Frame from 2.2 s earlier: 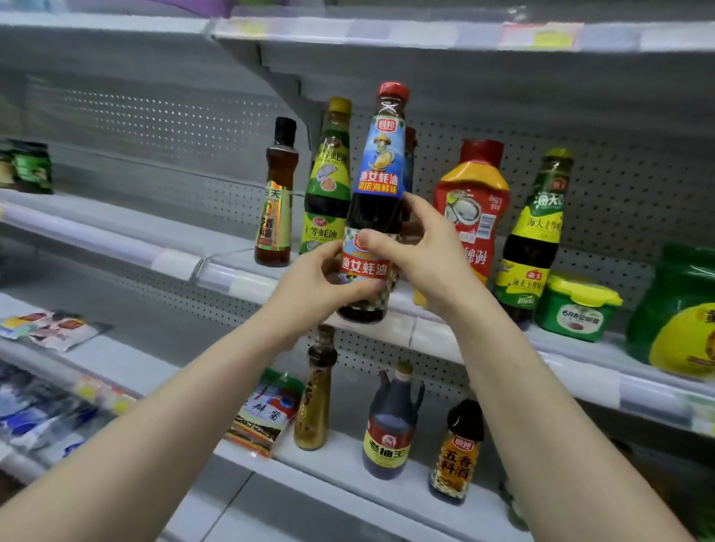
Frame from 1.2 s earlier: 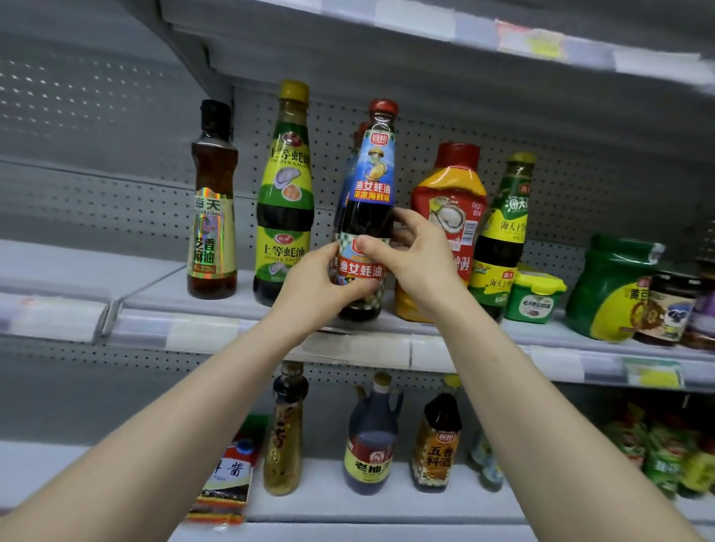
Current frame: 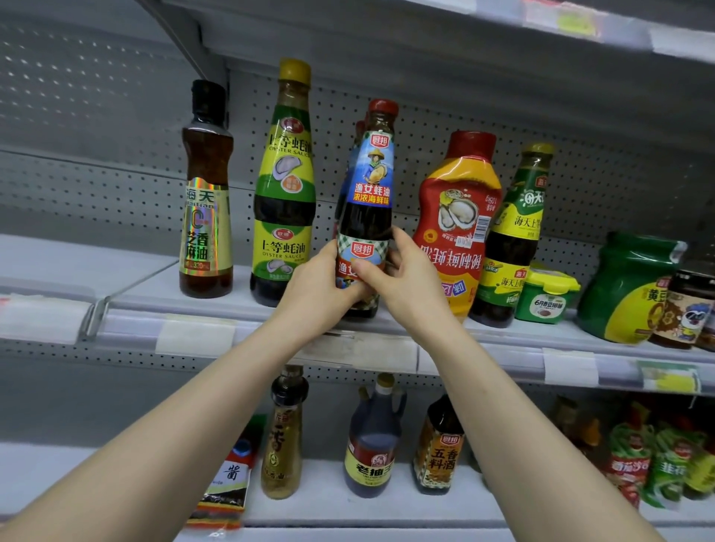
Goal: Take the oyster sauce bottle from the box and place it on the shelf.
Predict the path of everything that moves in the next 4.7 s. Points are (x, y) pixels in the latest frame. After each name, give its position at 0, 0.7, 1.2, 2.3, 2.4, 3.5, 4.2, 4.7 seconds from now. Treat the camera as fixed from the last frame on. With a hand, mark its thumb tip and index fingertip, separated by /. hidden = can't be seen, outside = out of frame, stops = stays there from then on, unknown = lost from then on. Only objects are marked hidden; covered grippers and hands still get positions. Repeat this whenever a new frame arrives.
left hand: (372, 283)/(359, 248) (371, 284)/(359, 232) (366, 279)/(353, 233) (388, 278)/(376, 231) (414, 292)/(406, 251) outside outside outside
right hand: (352, 263)/(368, 229) (350, 262)/(363, 237) (349, 257)/(361, 238) (411, 268)/(416, 241) (441, 289)/(441, 264) outside outside outside

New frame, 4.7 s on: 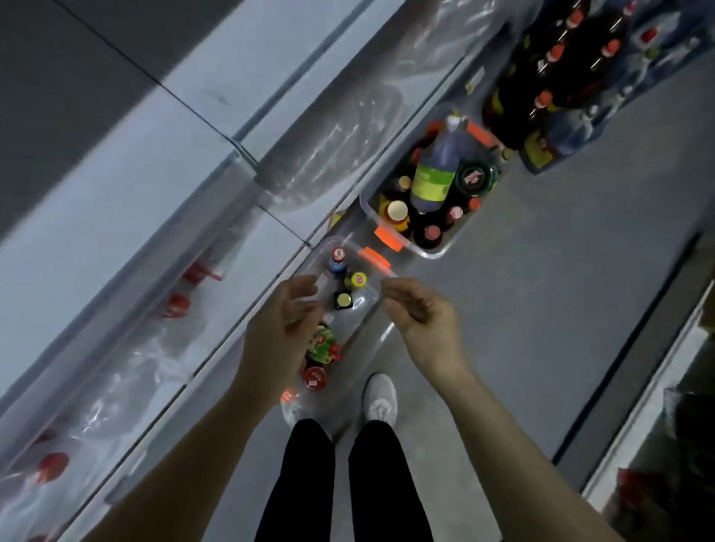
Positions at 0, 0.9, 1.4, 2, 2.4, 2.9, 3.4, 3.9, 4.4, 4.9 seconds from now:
red-capped oyster sauce bottle with blue label: (337, 266) (339, 268) (339, 274) (388, 269) (484, 337) hidden hidden hidden hidden hidden
left hand: (319, 308)/(320, 282) (329, 280)/(334, 264) (329, 290)/(330, 266) (361, 328)/(368, 276) (513, 497)/(464, 330) unknown
right hand: (387, 308)/(382, 290) (336, 267)/(338, 249) (338, 273)/(344, 260) (407, 216)/(406, 205) outside/(543, 11) unknown

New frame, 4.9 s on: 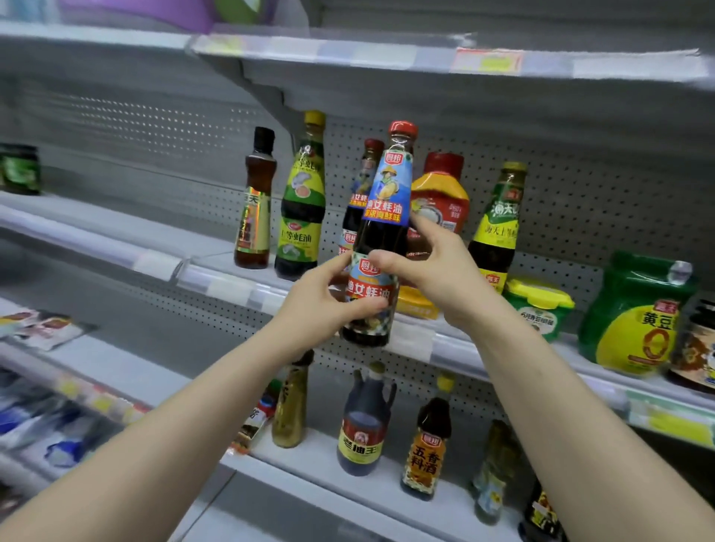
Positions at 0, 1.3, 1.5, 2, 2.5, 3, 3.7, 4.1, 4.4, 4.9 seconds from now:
red-capped oyster sauce bottle with blue label: (381, 235) (340, 208) (341, 209) (342, 209) (343, 214) (348, 215) (350, 214) (346, 211) (334, 210) hidden
left hand: (385, 302)/(366, 253) (345, 267)/(338, 217) (346, 269)/(342, 216) (347, 263)/(344, 216) (345, 282)/(340, 219) (345, 285)/(338, 219) (346, 280)/(339, 221) (344, 276)/(340, 225) (357, 278)/(358, 234) (678, 516)/(671, 439)
right hand: (369, 253)/(382, 214) (334, 220)/(359, 201) (334, 233)/(353, 215) (336, 240)/(353, 223) (340, 256)/(355, 231) (345, 262)/(363, 236) (345, 260)/(365, 236) (350, 259)/(373, 237) (366, 275)/(384, 245) outside/(702, 481)

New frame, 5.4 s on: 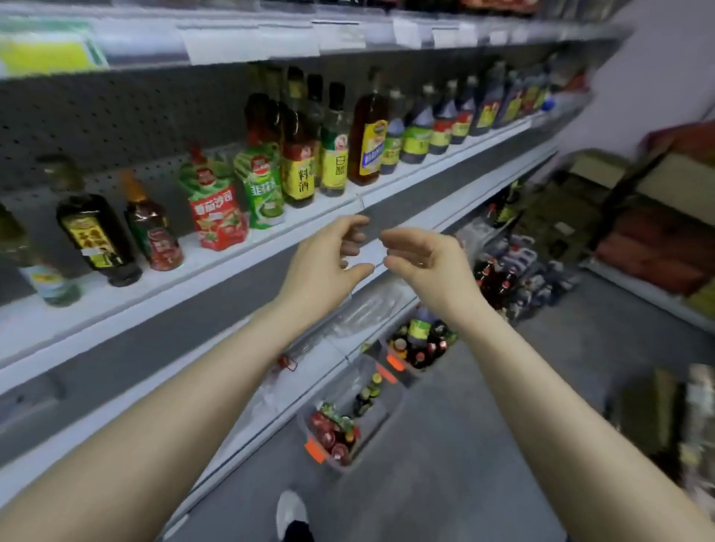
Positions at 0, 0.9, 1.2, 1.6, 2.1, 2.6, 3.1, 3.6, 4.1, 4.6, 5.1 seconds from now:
yellow-capped oyster sauce bottle with green and yellow label: (372, 389) (372, 389) (372, 389) (372, 389) (375, 389) (393, 376) (406, 339) (409, 259) (390, 169) (282, 89) outside
left hand: (372, 266)/(368, 221) (382, 332)/(383, 312) (366, 376)/(367, 357) (372, 395)/(371, 380) (371, 395)/(376, 382) (386, 389)/(387, 370) (404, 366)/(399, 351) (418, 295)/(406, 273) (415, 214)/(381, 166) (326, 168)/(270, 94) outside
right hand: (388, 260)/(379, 238) (404, 344)/(402, 327) (394, 379)/(391, 366) (386, 396)/(388, 387) (373, 387)/(378, 385) (393, 358)/(395, 358) (414, 304)/(410, 306) (414, 264)/(410, 253) (396, 182)/(390, 163) (300, 111)/(291, 78) outside

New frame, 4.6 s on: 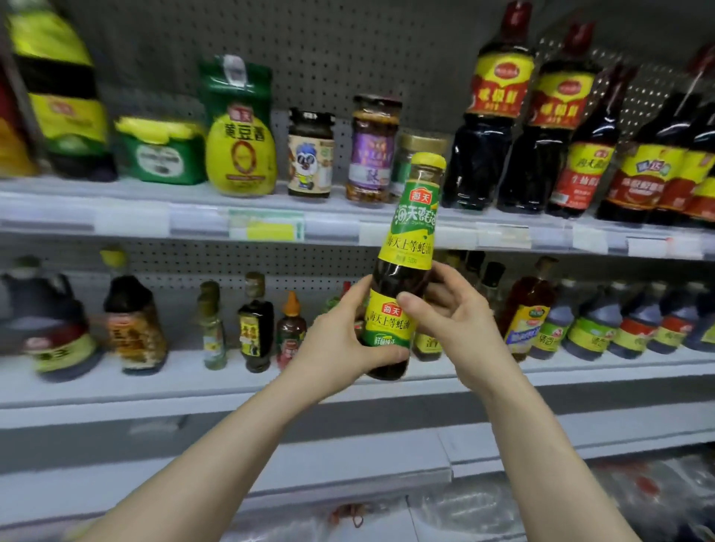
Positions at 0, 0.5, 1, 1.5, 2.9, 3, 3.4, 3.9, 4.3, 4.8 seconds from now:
yellow-capped oyster sauce bottle with green and yellow label: (403, 268) (94, 156) outside outside outside outside outside (1, 38) outside outside
left hand: (411, 358)/(387, 273) (118, 286)/(94, 178) (11, 227)/outside (0, 125)/outside (52, 135)/outside (56, 140)/outside (46, 156)/outside (56, 154)/outside (52, 154)/outside (51, 155)/(26, 92)
right hand: (402, 299)/(415, 261) (98, 207)/(147, 155) outside outside outside/(24, 41) outside/(26, 45) (21, 135)/(36, 62) (37, 137)/(53, 80) (43, 137)/(61, 90) (84, 164)/(100, 121)

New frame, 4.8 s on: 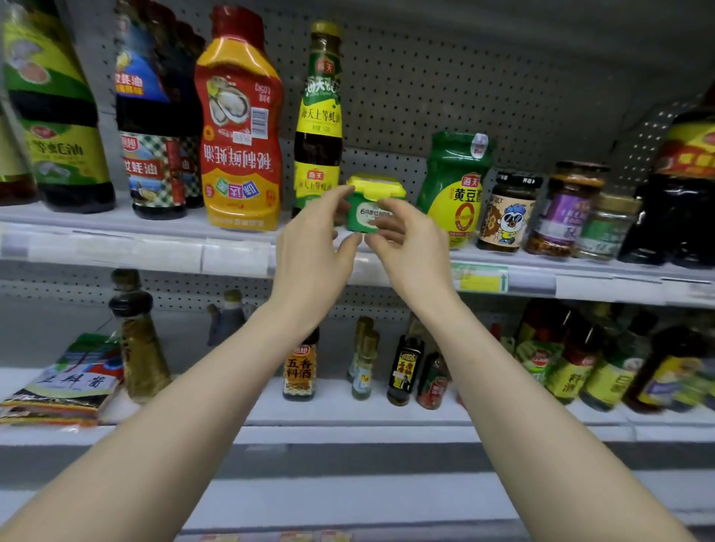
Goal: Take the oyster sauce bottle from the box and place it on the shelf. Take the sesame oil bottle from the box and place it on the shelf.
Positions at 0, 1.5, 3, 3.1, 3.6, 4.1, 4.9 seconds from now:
left hand: (357, 230)/(350, 181) outside outside outside outside outside outside
right hand: (367, 235)/(377, 198) outside outside outside outside outside outside

